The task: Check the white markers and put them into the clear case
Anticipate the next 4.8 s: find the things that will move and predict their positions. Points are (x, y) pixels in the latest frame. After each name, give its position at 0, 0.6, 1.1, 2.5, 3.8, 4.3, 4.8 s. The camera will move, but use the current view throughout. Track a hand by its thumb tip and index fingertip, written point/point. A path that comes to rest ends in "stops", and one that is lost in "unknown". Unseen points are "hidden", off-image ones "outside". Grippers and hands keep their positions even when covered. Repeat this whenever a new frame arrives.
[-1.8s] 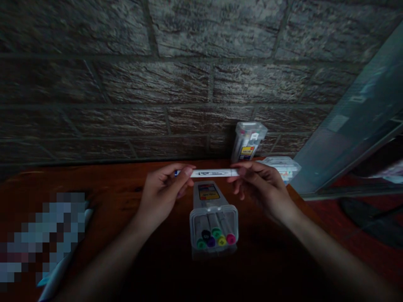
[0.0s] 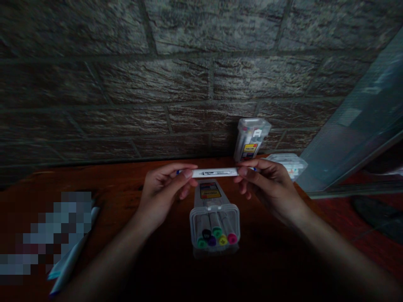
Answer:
left hand: (193, 171)/(196, 166) (183, 164)/(189, 159) (179, 163)/(187, 158) (200, 175)/(201, 171) (184, 166)/(193, 160) (181, 165)/(192, 159) (178, 165)/(191, 160)
right hand: (240, 170)/(238, 169) (246, 163)/(244, 163) (253, 162)/(245, 160) (237, 174)/(235, 169) (248, 166)/(240, 163) (252, 162)/(241, 159) (254, 161)/(242, 159)

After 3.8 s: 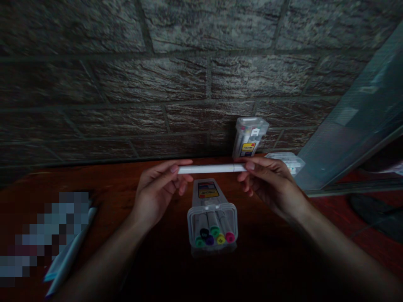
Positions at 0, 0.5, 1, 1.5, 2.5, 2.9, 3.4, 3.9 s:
left hand: (181, 166)/(190, 160) (178, 164)/(189, 158) (176, 165)/(189, 159) (185, 166)/(191, 161) (201, 178)/(197, 173) (195, 173)/(195, 167) (186, 167)/(192, 161) (181, 165)/(189, 158)
right hand: (246, 165)/(238, 162) (249, 161)/(238, 158) (251, 160)/(239, 158) (242, 165)/(236, 163) (229, 176)/(237, 171) (235, 170)/(238, 167) (241, 164)/(238, 162) (247, 160)/(240, 157)

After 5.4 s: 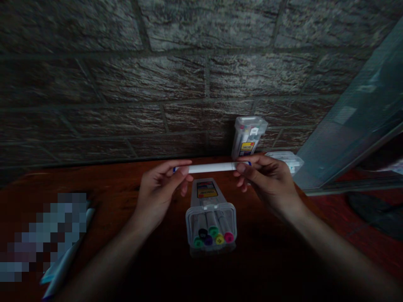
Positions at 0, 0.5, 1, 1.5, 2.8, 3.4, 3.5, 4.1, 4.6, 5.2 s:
left hand: (189, 167)/(191, 162) (200, 176)/(196, 171) (197, 175)/(194, 169) (183, 165)/(188, 159) (177, 164)/(186, 160) (187, 164)/(189, 162) (189, 166)/(190, 163) (200, 175)/(195, 173) (200, 175)/(196, 172) (194, 173)/(193, 168)
right hand: (237, 166)/(237, 162) (229, 175)/(237, 170) (231, 174)/(237, 169) (242, 161)/(240, 163) (251, 155)/(248, 166) (247, 158)/(243, 163) (245, 159)/(243, 164) (228, 175)/(239, 169) (228, 177)/(238, 169) (234, 171)/(237, 167)

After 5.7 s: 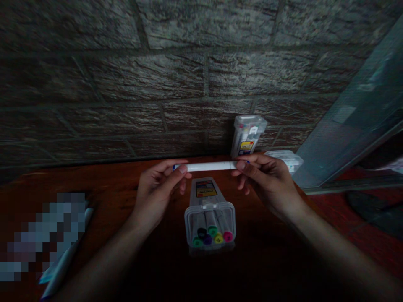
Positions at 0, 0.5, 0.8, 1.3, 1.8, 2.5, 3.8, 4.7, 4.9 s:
left hand: (188, 166)/(189, 162) (181, 164)/(187, 158) (177, 162)/(187, 157) (175, 163)/(186, 159) (178, 162)/(187, 159) (192, 169)/(193, 167) (188, 168)/(191, 163) (179, 163)/(187, 159) (178, 164)/(187, 159)
right hand: (238, 164)/(236, 162) (246, 158)/(241, 161) (246, 156)/(240, 158) (247, 155)/(237, 155) (245, 157)/(240, 160) (232, 168)/(235, 168) (237, 164)/(231, 161) (245, 156)/(234, 154) (246, 155)/(235, 155)

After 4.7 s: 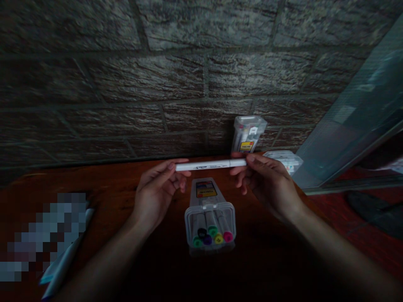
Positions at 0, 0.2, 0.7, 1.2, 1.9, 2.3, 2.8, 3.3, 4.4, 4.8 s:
white marker with blue ends: (211, 164) (211, 164) (211, 164) (212, 166) (212, 173) (211, 174) (211, 169) (210, 164) (209, 162) (206, 165)
left hand: (179, 164)/(187, 160) (178, 165)/(187, 160) (176, 164)/(186, 159) (187, 166)/(190, 162) (199, 174)/(194, 173) (201, 177)/(196, 173) (193, 171)/(194, 169) (181, 162)/(187, 159) (175, 160)/(184, 158) (184, 164)/(187, 159)
right hand: (245, 157)/(234, 155) (246, 156)/(235, 155) (247, 155)/(235, 155) (241, 159)/(236, 163) (228, 173)/(233, 168) (227, 176)/(230, 169) (234, 165)/(235, 165) (242, 159)/(240, 163) (247, 155)/(238, 159) (231, 169)/(232, 164)

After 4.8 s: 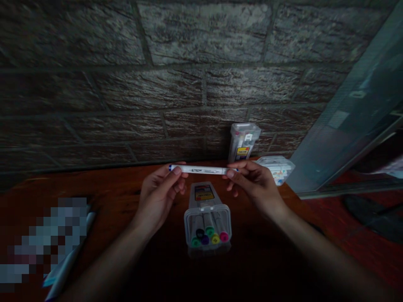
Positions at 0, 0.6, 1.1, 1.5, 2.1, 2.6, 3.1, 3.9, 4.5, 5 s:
white marker with blue ends: (204, 170) (204, 169) (201, 151) (198, 151) (218, 179) (219, 183) (221, 184) (218, 182) (221, 178) (222, 154)
left hand: (184, 169)/(186, 164) (202, 162)/(201, 156) (203, 154)/(201, 141) (197, 153)/(196, 138) (219, 181)/(229, 168) (220, 183)/(232, 173) (223, 185)/(235, 176) (218, 183)/(229, 173) (232, 197)/(237, 190) (214, 173)/(223, 165)
right hand: (227, 173)/(228, 169) (215, 185)/(213, 181) (203, 161)/(199, 157) (209, 162)/(197, 157) (207, 171)/(199, 163) (207, 170)/(200, 161) (207, 171)/(200, 161) (208, 170)/(199, 160) (215, 161)/(210, 151) (234, 139)/(230, 131)

